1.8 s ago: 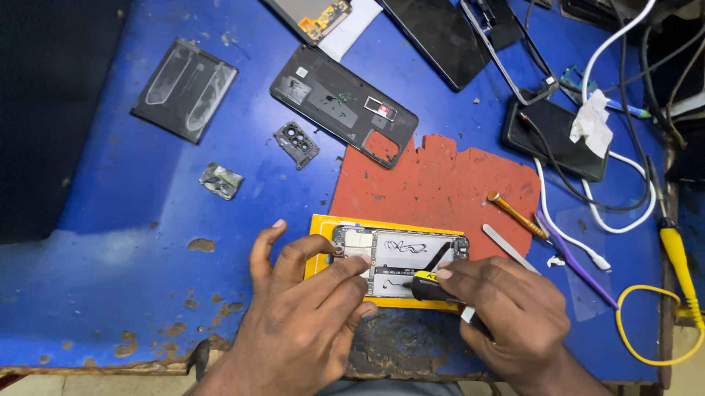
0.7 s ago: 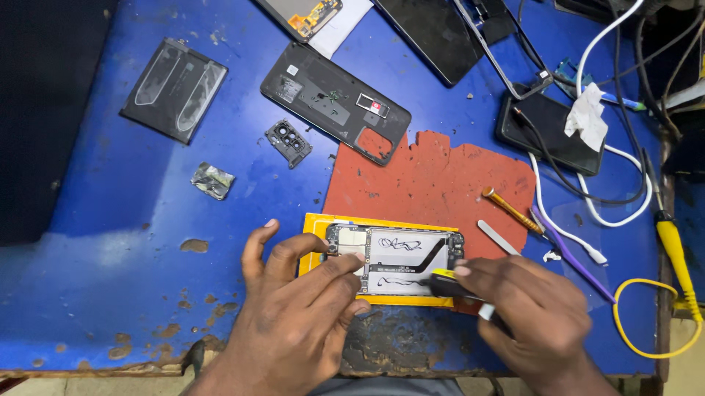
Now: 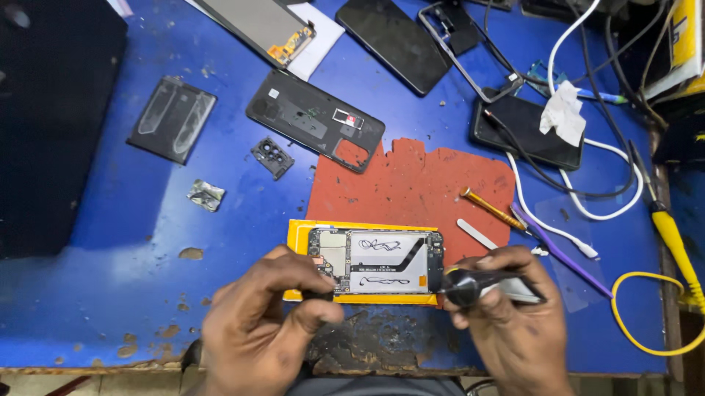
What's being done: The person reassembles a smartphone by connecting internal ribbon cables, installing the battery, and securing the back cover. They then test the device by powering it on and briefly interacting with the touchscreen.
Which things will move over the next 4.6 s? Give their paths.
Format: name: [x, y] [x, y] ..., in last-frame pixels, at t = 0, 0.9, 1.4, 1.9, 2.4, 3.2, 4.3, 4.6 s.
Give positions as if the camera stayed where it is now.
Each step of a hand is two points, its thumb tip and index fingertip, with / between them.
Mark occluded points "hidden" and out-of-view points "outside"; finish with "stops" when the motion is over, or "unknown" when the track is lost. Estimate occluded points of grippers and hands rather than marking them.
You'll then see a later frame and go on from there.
glue tube with black nozzle: [493, 287] [452, 243] [500, 270] [571, 232] [588, 196] [605, 223] stops
black phone battery: [172, 119] [172, 119] [172, 119] [172, 119] [242, 60] [428, 320] [458, 144] [449, 144]
left hand: [340, 303]/[328, 275] [392, 246]/[396, 232] [420, 251]/[416, 238] [340, 194]/[344, 161] [236, 92]/[200, 58] [399, 317]/[402, 285] [323, 208]/[322, 179] [315, 9]/outside
right hand: [494, 296]/[487, 269] [452, 247]/[438, 232] [476, 268]/[492, 248] [532, 224]/[546, 218] [606, 196]/[627, 194] [453, 359]/[432, 306] [455, 181]/[472, 140] [443, 183]/[466, 140]

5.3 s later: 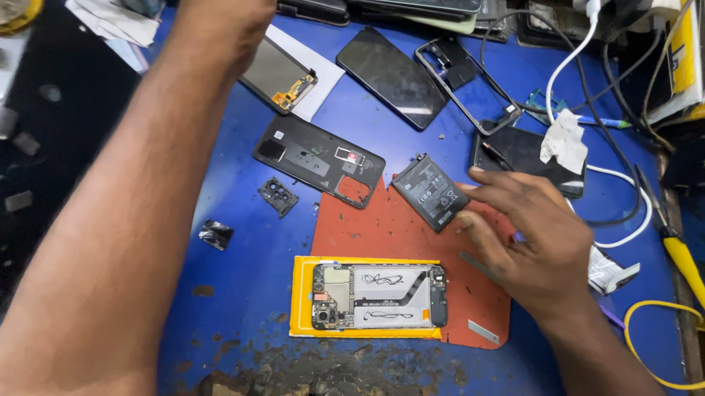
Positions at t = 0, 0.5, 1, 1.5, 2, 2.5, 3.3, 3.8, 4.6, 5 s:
black ribbon cable: hidden [391, 295] [388, 306] [388, 309] [413, 302] [421, 299] [418, 303] [421, 306] stops
right hand: [460, 218]/[475, 189] [431, 289]/[422, 260] [438, 301]/[427, 286] [467, 299]/[454, 282] [475, 296]/[467, 279] [491, 288]/[484, 269] [471, 321]/[463, 299] [467, 322]/[462, 300] [457, 334]/[447, 304] [461, 335]/[457, 314]

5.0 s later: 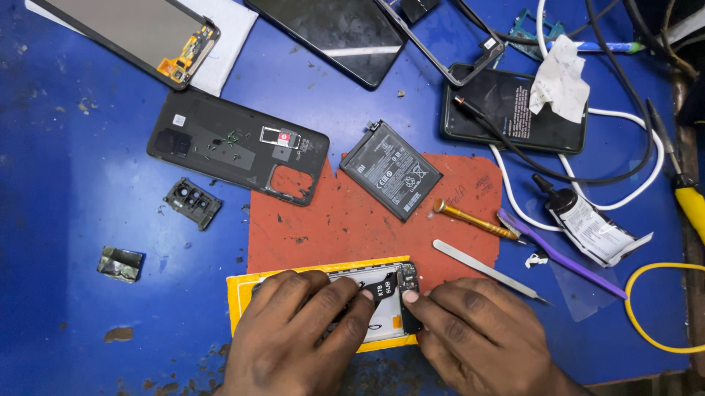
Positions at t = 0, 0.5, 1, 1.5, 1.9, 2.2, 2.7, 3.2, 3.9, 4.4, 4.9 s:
black ribbon cable: [378, 290] [377, 291] [378, 291] [381, 291] [388, 286] [392, 284] [369, 292] [392, 279] [346, 290] [352, 293] [400, 279]
left hand: [354, 326]/[364, 298] [355, 326]/[364, 298] [358, 328]/[365, 299] [360, 326]/[367, 298] [356, 330]/[367, 293] [350, 328]/[373, 280] [354, 331]/[356, 262] [236, 321]/[228, 286] [283, 346]/[294, 314] [289, 345]/[301, 311] [280, 298]/[293, 258]
right hand: [425, 312]/[417, 291] [424, 311]/[413, 285] [421, 313]/[410, 282] [423, 312]/[410, 280] [431, 305]/[410, 275] [433, 305]/[413, 274] [385, 318]/[381, 273] [383, 301]/[385, 275] [373, 311]/[355, 290] [371, 307]/[358, 276] [398, 296]/[409, 235]

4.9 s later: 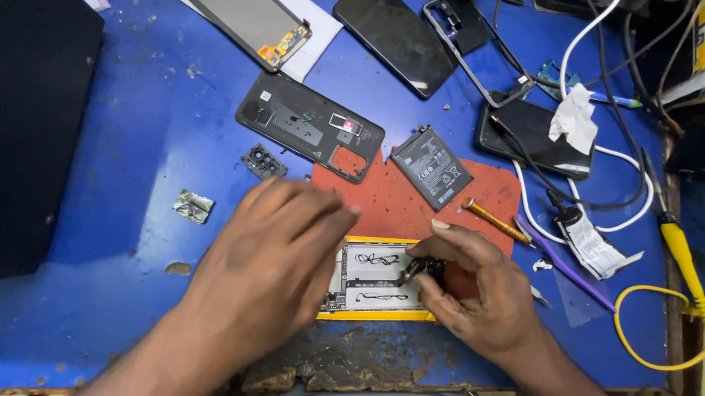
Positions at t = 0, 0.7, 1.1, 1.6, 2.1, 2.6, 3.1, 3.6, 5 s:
black phone battery: [432, 168] [438, 186] [433, 189] [392, 135] [287, 221] [289, 237] [291, 248] [287, 253] [405, 271]
black ribbon cable: [419, 267] [381, 266] [381, 269] [371, 269] [370, 270] [373, 266] [366, 264] [367, 270] [425, 254]
opened smartphone chassis: [371, 277] [371, 277] [371, 277] [371, 277] [371, 277] [371, 277] [371, 277] [371, 277] [389, 271]
left hand: [332, 250]/[351, 215] [409, 192]/[458, 159] [399, 201]/[461, 153] [377, 194]/[415, 69] [305, 265]/[284, 158] [297, 282]/[289, 192] [300, 291]/[289, 203] [298, 297]/[285, 208] [390, 307]/[398, 220]
right hand: [418, 280]/[438, 222] [409, 278]/[430, 217] [496, 233]/[515, 207] [403, 286]/[399, 258] [402, 285]/[392, 261] [405, 282]/[395, 256] [386, 285]/[377, 257] [366, 288]/[366, 262] [463, 272]/[462, 240]

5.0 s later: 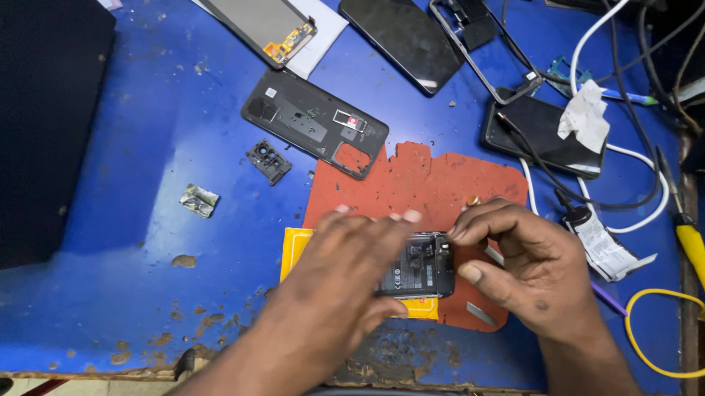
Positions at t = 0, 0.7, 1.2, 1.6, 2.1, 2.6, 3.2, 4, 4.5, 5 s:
black phone battery: [410, 267] [400, 279] [400, 284] [391, 280] [399, 277] [389, 266] [401, 275] [401, 282] [392, 286] [386, 288]
black ribbon cable: [431, 251] [397, 264] [400, 271] [394, 269] [398, 264] [383, 263] [397, 265] [394, 269] [394, 272] [387, 276]
opened smartphone chassis: [394, 267] [383, 272] [382, 276] [375, 276] [384, 272] [380, 270] [387, 268] [390, 270] [385, 270] [382, 269]
left hand: [394, 303]/[403, 216] [367, 333]/[371, 315] [363, 333]/[375, 314] [370, 339]/[377, 320] [382, 330]/[385, 301] [384, 330]/[384, 308] [381, 328]/[381, 301] [372, 315]/[374, 295] [362, 308]/[361, 290] [359, 310]/[359, 286]
right hand: [469, 270]/[469, 237] [438, 291]/[435, 257] [462, 292]/[474, 254] [422, 318]/[416, 273] [431, 290]/[412, 257] [409, 289]/[372, 248] [423, 265]/[391, 242] [420, 275]/[380, 253] [418, 272]/[386, 252] [406, 281]/[375, 261]

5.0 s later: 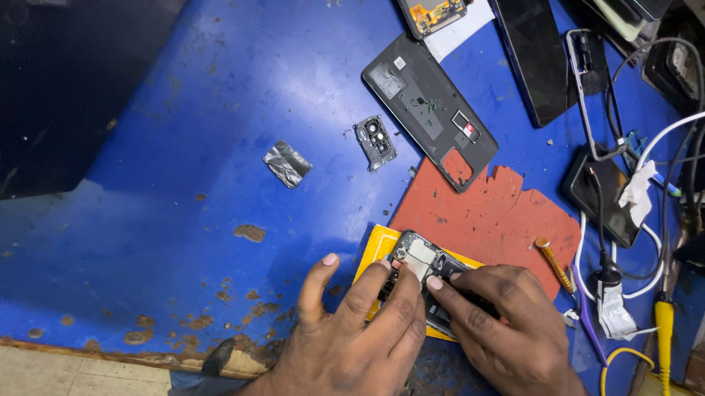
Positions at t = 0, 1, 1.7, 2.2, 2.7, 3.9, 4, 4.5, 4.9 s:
black phone battery: [438, 309] [434, 311] [441, 311] [446, 313] [441, 315] [444, 300] [443, 296] [442, 296] [434, 294]
left hand: [411, 327]/[410, 299] [407, 326]/[410, 295] [415, 321]/[420, 291] [413, 328]/[422, 286] [409, 327]/[420, 285] [395, 344]/[400, 289] [392, 338]/[401, 284] [377, 336]/[389, 283] [372, 330]/[389, 275]
right hand: [448, 302]/[435, 279] [443, 304]/[433, 273] [439, 304]/[438, 264] [451, 296]/[441, 263] [444, 296]/[433, 261] [439, 343]/[454, 276] [439, 339]/[456, 273] [426, 329]/[452, 266] [423, 331]/[450, 267]

